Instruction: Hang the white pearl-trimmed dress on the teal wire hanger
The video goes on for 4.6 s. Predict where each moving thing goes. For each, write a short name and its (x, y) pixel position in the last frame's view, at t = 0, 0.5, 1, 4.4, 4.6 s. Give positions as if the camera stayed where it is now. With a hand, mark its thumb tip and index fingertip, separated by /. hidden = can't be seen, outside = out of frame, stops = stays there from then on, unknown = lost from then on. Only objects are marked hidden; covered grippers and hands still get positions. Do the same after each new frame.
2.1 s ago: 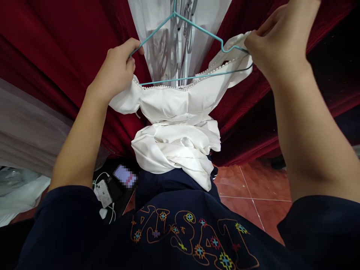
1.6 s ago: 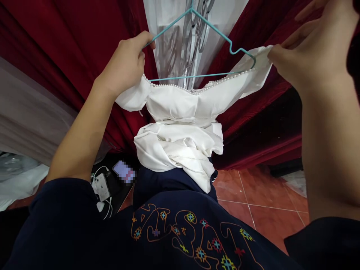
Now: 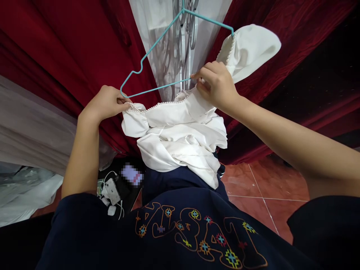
teal wire hanger: (183, 80) (183, 77) (180, 77) (188, 78) (188, 74)
white pearl-trimmed dress: (181, 124) (180, 125) (180, 122) (181, 133) (181, 132)
left hand: (129, 108)/(130, 107) (144, 92)/(153, 91) (138, 92)/(150, 87) (143, 72)/(148, 63) (140, 70)/(151, 70)
right hand: (199, 79)/(190, 81) (201, 81)/(192, 72) (252, 35)/(243, 30) unknown

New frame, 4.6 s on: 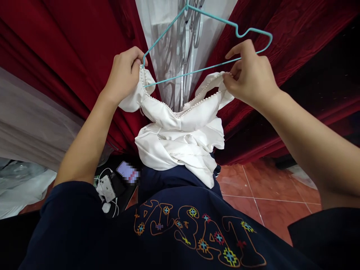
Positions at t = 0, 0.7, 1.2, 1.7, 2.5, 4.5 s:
teal wire hanger: (190, 73) (184, 71) (186, 73) (182, 73) (182, 84) (179, 81)
white pearl-trimmed dress: (180, 131) (180, 119) (179, 119) (180, 122) (178, 128) hidden
left hand: (142, 65)/(154, 66) (141, 60)/(151, 58) (130, 68)/(148, 54) (130, 65)/(138, 53) (150, 93)/(144, 80) unknown
right hand: (227, 80)/(226, 61) (262, 28)/outside (269, 23)/outside (203, 73)/(199, 64) (183, 92)/(183, 84) (196, 82)/(190, 83)

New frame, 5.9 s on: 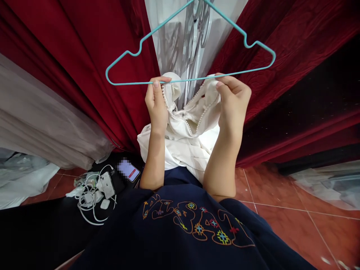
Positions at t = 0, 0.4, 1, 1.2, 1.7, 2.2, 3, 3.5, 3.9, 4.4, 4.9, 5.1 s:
teal wire hanger: (190, 79) (198, 77) (198, 79) (197, 79) (197, 79) (195, 79) (191, 81) stops
white pearl-trimmed dress: (184, 138) (183, 137) (179, 133) (179, 133) (180, 134) (184, 134) (187, 124) (186, 123) (184, 127) (185, 126) (184, 131) (185, 131)
left hand: (154, 81)/(168, 84) (163, 83)/(175, 81) (112, 81)/(108, 71) (114, 69)/(118, 53) (137, 49)/(138, 22) (167, 79)/(177, 79) (162, 75)/(166, 81) stops
right hand: (217, 83)/(215, 81) (227, 69)/(214, 77) (231, 68)/(214, 75) (230, 69)/(213, 75) (220, 74)/(210, 78) (221, 72)/(207, 78) (283, 67)/(306, 51) (285, 54)/(293, 47) (239, 58)/(244, 45) (268, 46)/(275, 28) (254, 93)/(276, 75) (243, 85)/(255, 78)

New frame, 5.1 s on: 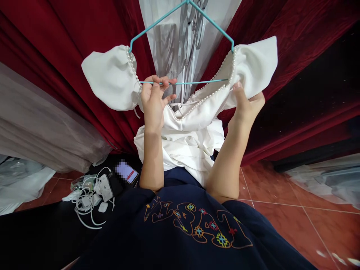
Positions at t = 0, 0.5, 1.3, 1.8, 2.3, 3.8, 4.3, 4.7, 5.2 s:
left hand: (159, 79)/(160, 83) (157, 79)/(159, 84) (156, 80)/(157, 84) (157, 78)/(158, 83) (159, 80)/(160, 84) (122, 100)/(124, 95) (152, 80)/(151, 73) (150, 78)/(151, 78) (150, 78)/(150, 79)
right hand: (237, 86)/(248, 79) (231, 83)/(248, 73) (281, 61)/(283, 60) (239, 85)/(235, 80) (190, 92)/(187, 85) (190, 84)/(190, 84) (191, 84)/(189, 83) (219, 64)/(231, 52) (253, 76)/(254, 76)

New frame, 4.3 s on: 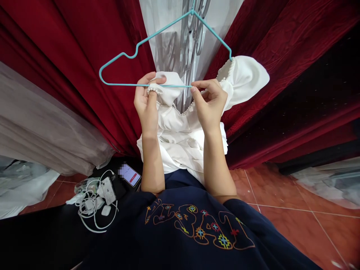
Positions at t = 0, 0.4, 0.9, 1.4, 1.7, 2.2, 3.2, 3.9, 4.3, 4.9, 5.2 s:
teal wire hanger: (184, 86) (183, 86) (183, 86) (189, 86) (192, 82) (193, 84) (193, 85) (187, 88) (186, 89) (182, 89) (185, 88)
white pearl-trimmed dress: (181, 133) (182, 133) (182, 132) (182, 143) (179, 143) (177, 138) (185, 138) (184, 129) (184, 131) (185, 135) (184, 139)
left hand: (155, 85)/(154, 79) (153, 83)/(154, 83) (153, 83)/(153, 84) (157, 83)/(158, 86) (147, 97)/(148, 97) (118, 79)/(120, 78) (167, 84)/(170, 85) (163, 83)/(164, 86) (163, 84)/(165, 86) (162, 85)/(165, 86) (165, 83)/(166, 85)
right hand: (192, 88)/(191, 87) (219, 68)/(231, 57) (253, 78)/(254, 78) unknown

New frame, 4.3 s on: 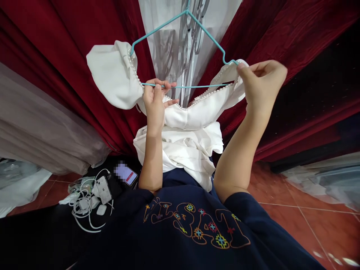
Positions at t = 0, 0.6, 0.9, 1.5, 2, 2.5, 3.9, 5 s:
teal wire hanger: (184, 87) (181, 88) (184, 86) (187, 85) (186, 85) (187, 84) (182, 85) (193, 80)
white pearl-trimmed dress: (181, 130) (182, 134) (182, 137) (182, 135) (179, 133) (177, 125) (180, 130) (180, 142)
left hand: (161, 81)/(163, 84) (160, 82)/(163, 84) (163, 81)/(164, 83) (165, 82)/(167, 85) (150, 84)/(136, 70) (95, 65)/(93, 62) (156, 80)/(154, 82) (165, 91)/(163, 88)
right hand: (240, 64)/(245, 69) (216, 76)/(225, 79) (177, 115)/(181, 121) (208, 84)/(195, 82) (217, 79)/(204, 84) (216, 77)/(207, 84) (250, 49)/(249, 51) (224, 71)/(215, 74)

